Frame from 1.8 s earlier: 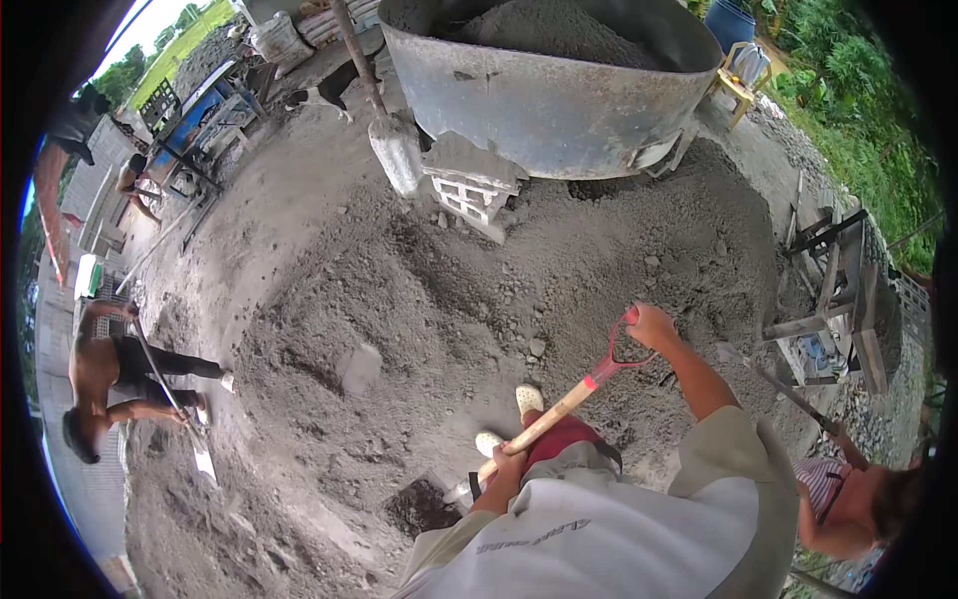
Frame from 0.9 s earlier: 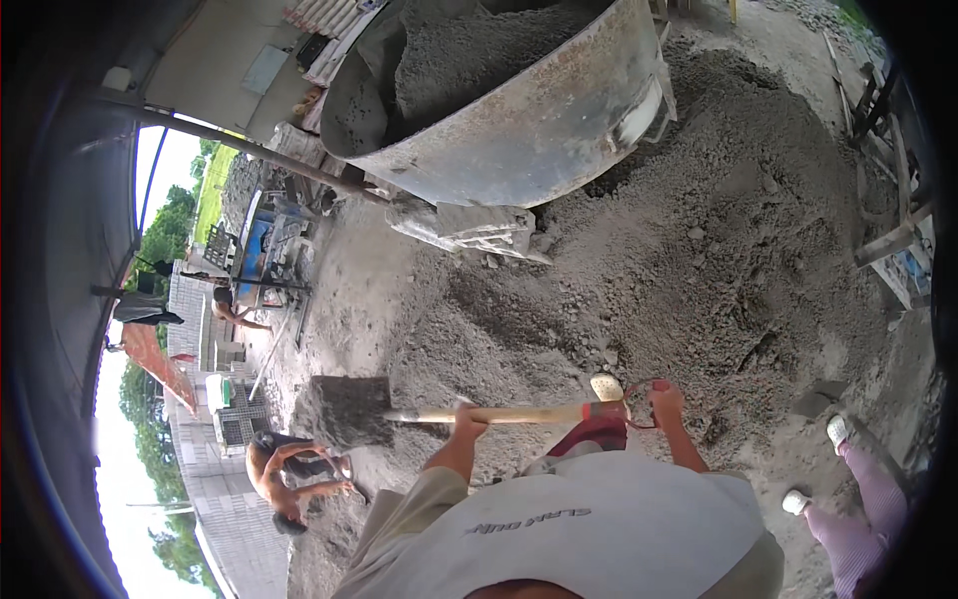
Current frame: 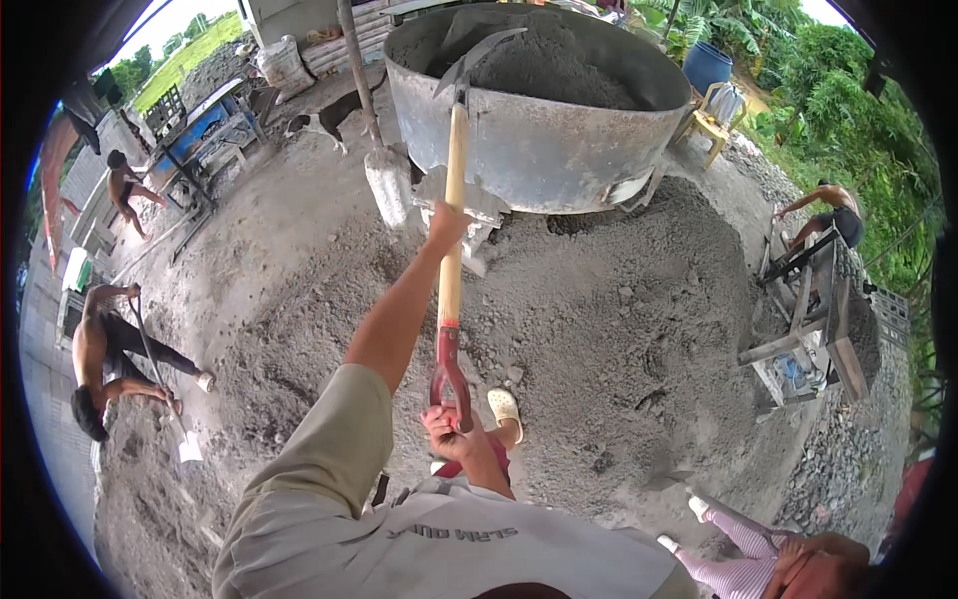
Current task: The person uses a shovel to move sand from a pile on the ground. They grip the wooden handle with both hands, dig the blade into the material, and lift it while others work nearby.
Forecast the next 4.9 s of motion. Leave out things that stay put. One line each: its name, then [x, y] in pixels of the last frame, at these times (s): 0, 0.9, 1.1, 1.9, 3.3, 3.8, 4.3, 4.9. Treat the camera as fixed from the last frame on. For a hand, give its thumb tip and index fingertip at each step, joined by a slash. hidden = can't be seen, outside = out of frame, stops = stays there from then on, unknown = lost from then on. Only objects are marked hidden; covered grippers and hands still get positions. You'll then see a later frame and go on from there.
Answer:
wooden shovel with red handle: [452, 225] [398, 460] [383, 461] [396, 485] [343, 446] [400, 449] [421, 420] [439, 411]
left hand: [470, 218]/[454, 214] [425, 446]/[429, 451] [397, 449]/[400, 455] [400, 517]/[395, 509] [338, 487]/[341, 479] [419, 462]/[425, 452] [439, 419]/[455, 422] [432, 399]/[433, 405]
right hand: [447, 406]/[446, 414] [462, 508]/[466, 499] [419, 513]/[422, 491] [427, 490]/[431, 478] [362, 497]/[356, 486] [449, 480]/[445, 471] [485, 469]/[484, 424] [537, 458]/[547, 458]

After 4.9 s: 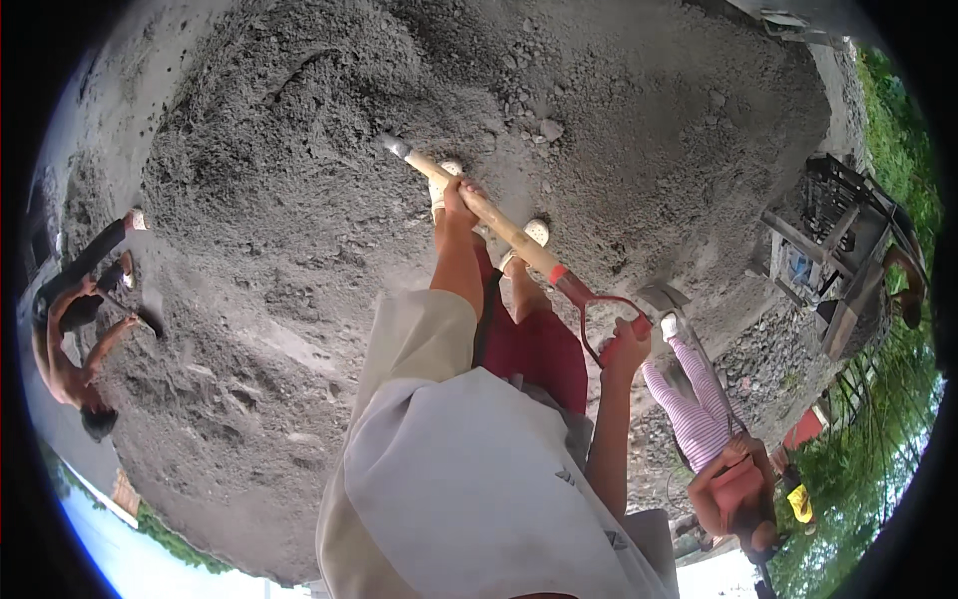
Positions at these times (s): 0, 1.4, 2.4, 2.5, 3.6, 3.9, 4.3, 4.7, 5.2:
wooden shovel with red handle: [479, 207] [572, 329] outside hidden [590, 75] [519, 219] [426, 315] [408, 465] [496, 436]
left hand: [459, 174]/[460, 184] [534, 298]/[541, 305] unknown
right hand: [619, 324]/[627, 325] [731, 297]/[736, 288] [706, 202]/[702, 198] [741, 195]/[735, 187] [681, 274]/[681, 268] [655, 316]/[653, 300] [534, 423]/[538, 399] [480, 579]/[467, 572] [568, 543]/[557, 526]

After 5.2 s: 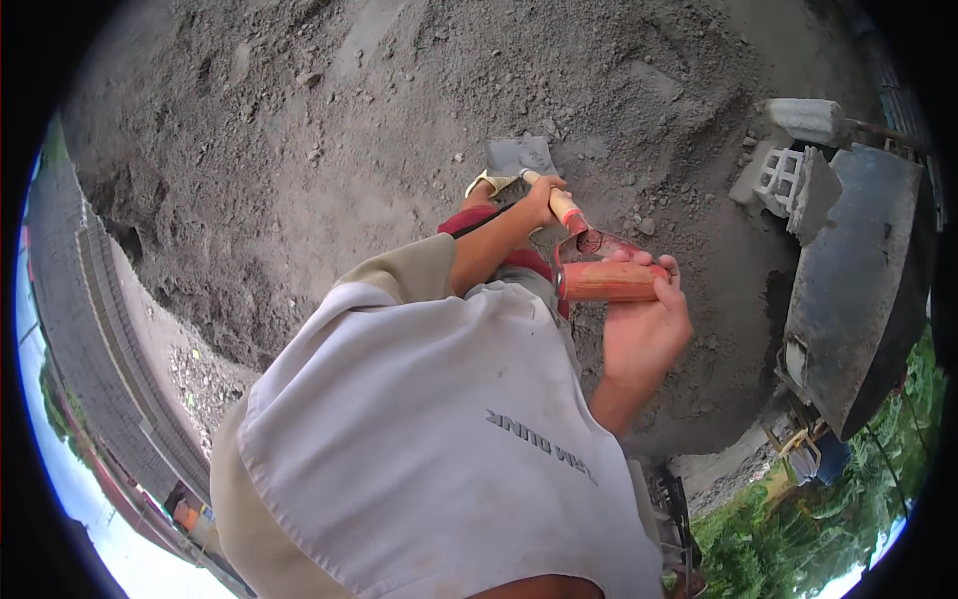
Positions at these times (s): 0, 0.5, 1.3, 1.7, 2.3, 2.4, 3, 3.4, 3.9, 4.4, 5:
wooden shovel with red handle: [557, 199] [548, 267] [522, 322] [505, 222] [454, 226] [454, 238] [544, 272] [592, 260] [591, 308] [680, 236] [840, 347]
left hand: [564, 180]/[565, 188] [531, 188]/[527, 190] [534, 296]/[529, 298] [515, 161]/[512, 165] [462, 187]/[459, 193] [456, 197]/[454, 203] [484, 206]/[479, 205] [509, 221]/[503, 216] [542, 254]/[538, 249] [692, 164]/[684, 169] [845, 329]/[853, 303]
right hand: [663, 284]/[666, 257] [607, 457]/[622, 448] [493, 485]/[489, 485] [511, 347]/[508, 346] [480, 394]/[479, 395] [490, 409]/[489, 410] [690, 400]/[693, 395] [770, 323]/[777, 317] [719, 398]/[723, 395] [620, 421]/[622, 422] [741, 385]/[742, 378]

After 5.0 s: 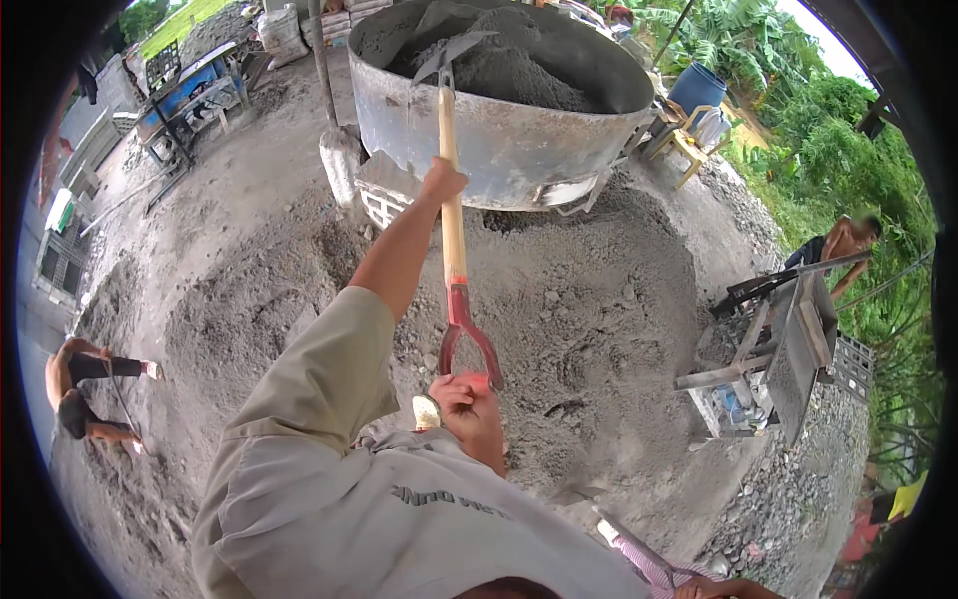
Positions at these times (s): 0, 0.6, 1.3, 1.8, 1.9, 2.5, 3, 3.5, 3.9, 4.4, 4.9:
wooden shovel with red handle: [451, 202] [408, 297] [303, 514] [289, 554] [293, 561] [390, 538] [400, 494] [367, 513] [393, 544] [378, 562] [351, 545]
left hand: [456, 177]/[431, 166] [421, 289]/[424, 294] [301, 488]/[307, 488] [296, 510]/[302, 507] [302, 514]/[307, 511] [411, 512]/[413, 515] [413, 499]/[415, 501] [342, 493]/[342, 496] [379, 529]/[378, 531] [355, 553]/[358, 555] [323, 548]/[328, 547]
right hand: [465, 377]/[456, 378] [537, 417]/[547, 408] [289, 518]/[297, 510] [267, 571]/[265, 557] [270, 591]/[264, 575] [494, 572]/[503, 550] [508, 533]/[507, 537] [455, 542]/[457, 545] [509, 572]/[512, 571] [510, 528]/[513, 524] [438, 456]/[446, 456]

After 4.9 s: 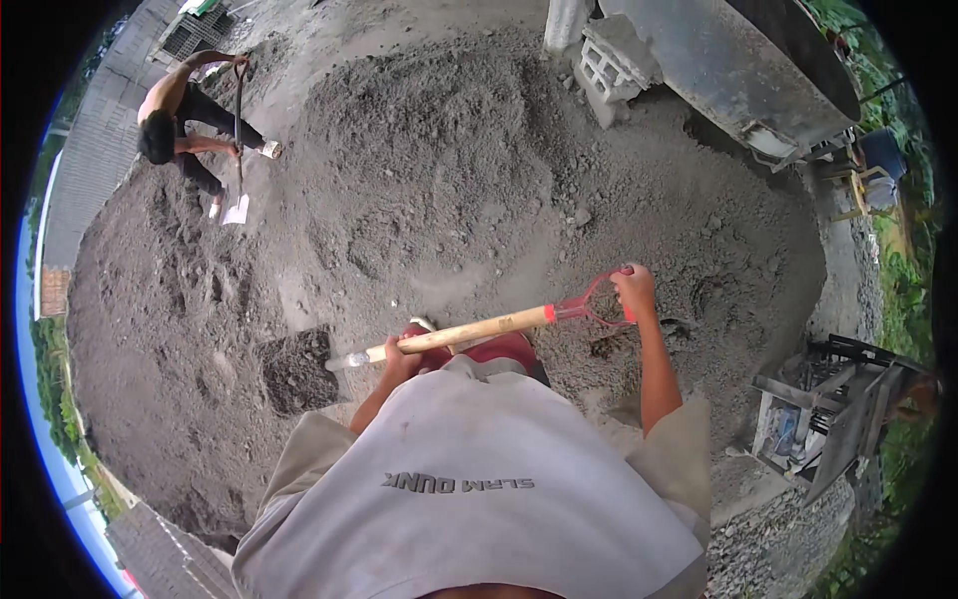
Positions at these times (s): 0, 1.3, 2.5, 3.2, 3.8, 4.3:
wooden shovel with red handle: [442, 337] [524, 206] [614, 137] [451, 219] [351, 169] [319, 173]
left hand: [392, 335]/[398, 336] [489, 181]/[492, 190] [616, 127]/[617, 138] [459, 215]/[467, 219] [354, 188]/[374, 181] [314, 227]/[317, 227]
right hand: [615, 274]/[621, 278] [673, 300]/[671, 303] [727, 311]/[723, 303] [517, 143]/[509, 153] [383, 169]/[375, 170] [336, 229]/[333, 219]

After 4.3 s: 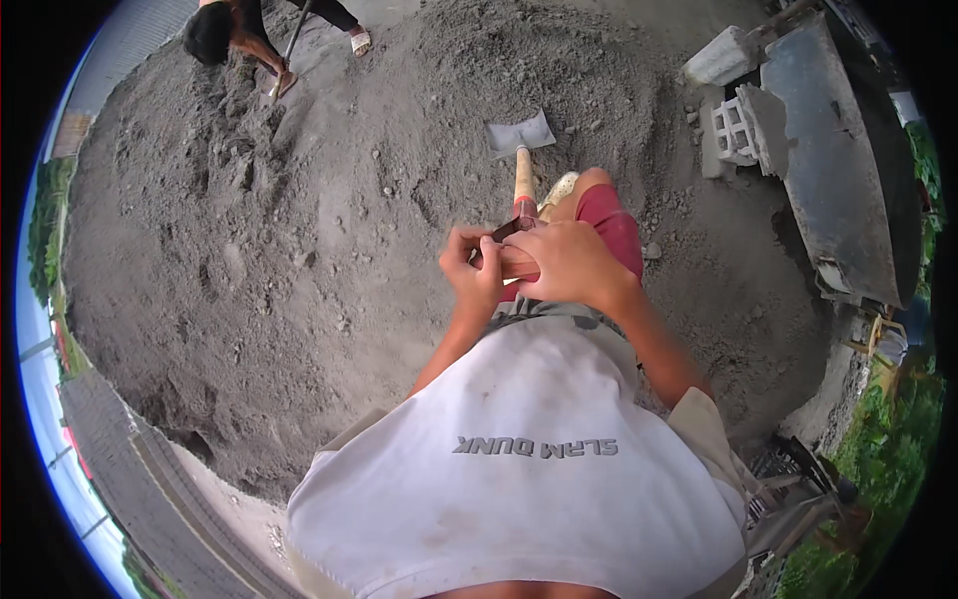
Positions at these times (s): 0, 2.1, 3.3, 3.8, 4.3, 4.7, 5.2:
wooden shovel with red handle: [524, 180] [565, 241] [561, 230] [591, 293] [603, 297] [615, 304] [652, 333]
left hand: [490, 237]/[491, 237] [576, 299]/[578, 301] [557, 201]/[554, 204] [521, 256]/[520, 260] [505, 313]/[502, 313] [529, 331]/[512, 320] [589, 268]/[580, 272]
right hand: [533, 269]/[530, 253] [590, 343]/[607, 296] [637, 373]/[638, 377] [727, 348]/[730, 350] [755, 237]/[757, 239] [761, 254]/[763, 256] [736, 434]/[734, 437]

